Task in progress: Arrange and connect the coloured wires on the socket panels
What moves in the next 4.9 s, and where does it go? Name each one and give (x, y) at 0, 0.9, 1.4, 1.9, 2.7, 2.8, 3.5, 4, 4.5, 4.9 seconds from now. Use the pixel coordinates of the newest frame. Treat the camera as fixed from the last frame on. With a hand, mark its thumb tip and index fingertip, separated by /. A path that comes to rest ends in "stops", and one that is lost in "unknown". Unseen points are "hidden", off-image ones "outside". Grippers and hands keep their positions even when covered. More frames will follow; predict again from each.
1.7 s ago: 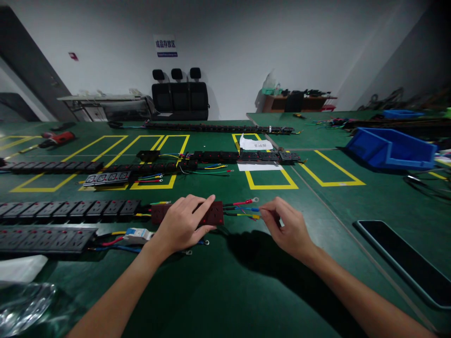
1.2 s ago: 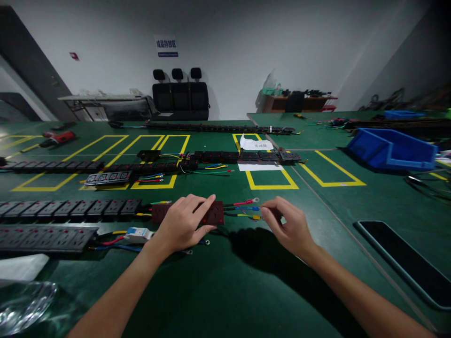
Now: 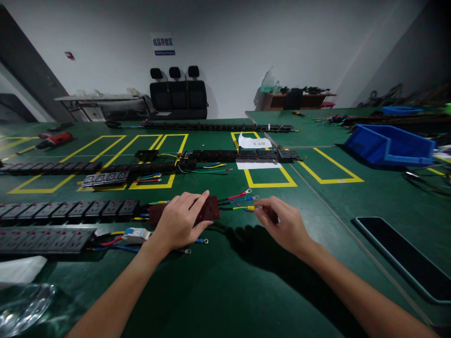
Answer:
right hand: (258, 210)/(255, 209) (257, 210)/(255, 206) (255, 210)/(254, 207) (255, 210)/(255, 213) (255, 211)/(254, 214) (255, 211)/(254, 214) (257, 212)/(253, 215) (255, 213)/(253, 216) (254, 215)/(254, 219) (255, 217)/(254, 221)

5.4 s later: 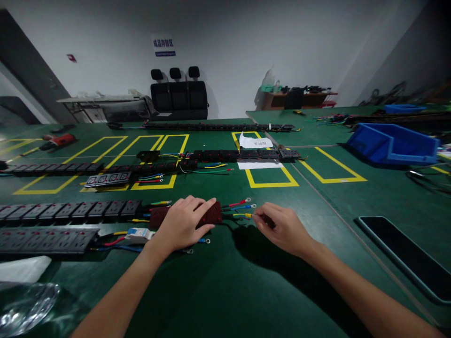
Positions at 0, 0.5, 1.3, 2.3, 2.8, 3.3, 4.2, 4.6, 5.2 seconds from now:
right hand: (257, 218)/(257, 223) (257, 219)/(257, 223) (258, 206)/(256, 205) (258, 212)/(256, 217) (256, 209)/(251, 198) (253, 219)/(246, 197) (257, 207)/(253, 212) (257, 206)/(257, 207) (255, 212)/(255, 213)

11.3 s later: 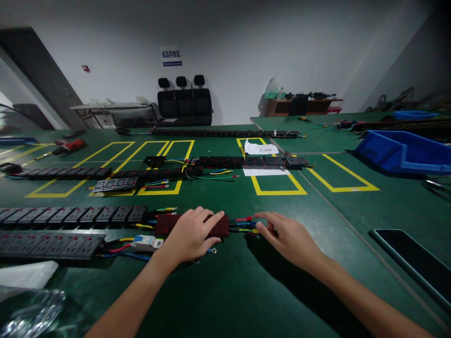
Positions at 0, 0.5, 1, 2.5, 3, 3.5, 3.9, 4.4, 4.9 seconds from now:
right hand: (258, 225)/(254, 219) (260, 221)/(265, 233) (261, 222)/(256, 214) (261, 222)/(259, 226) (259, 226)/(253, 219) (258, 227)/(261, 230) stops

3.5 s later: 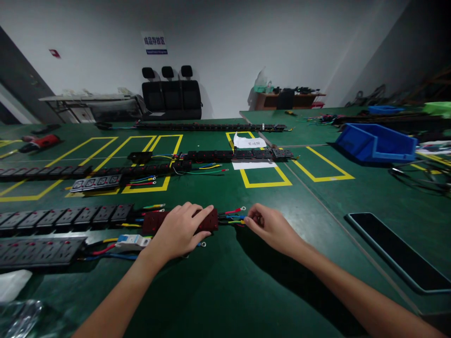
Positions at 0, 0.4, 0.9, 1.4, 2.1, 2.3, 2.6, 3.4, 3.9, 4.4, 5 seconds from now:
right hand: (246, 218)/(249, 222) (247, 216)/(249, 217) (249, 216)/(249, 216) (251, 218)/(250, 218) (256, 217)/(247, 218) (255, 219)/(246, 218) (254, 218)/(246, 216) (253, 219)/(245, 210) (252, 221)/(242, 212) (253, 220)/(242, 212) (257, 222)/(242, 212)

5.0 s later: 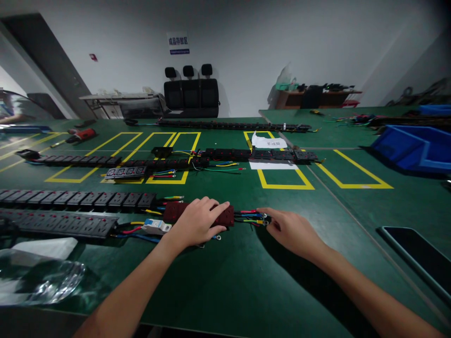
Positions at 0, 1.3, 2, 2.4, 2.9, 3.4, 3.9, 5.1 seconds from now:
right hand: (273, 223)/(257, 211) (271, 222)/(256, 210) (272, 218)/(263, 219) (272, 216)/(262, 215) (273, 219)/(262, 218) (270, 219)/(267, 218) (274, 218)/(268, 211) (270, 221)/(262, 218)

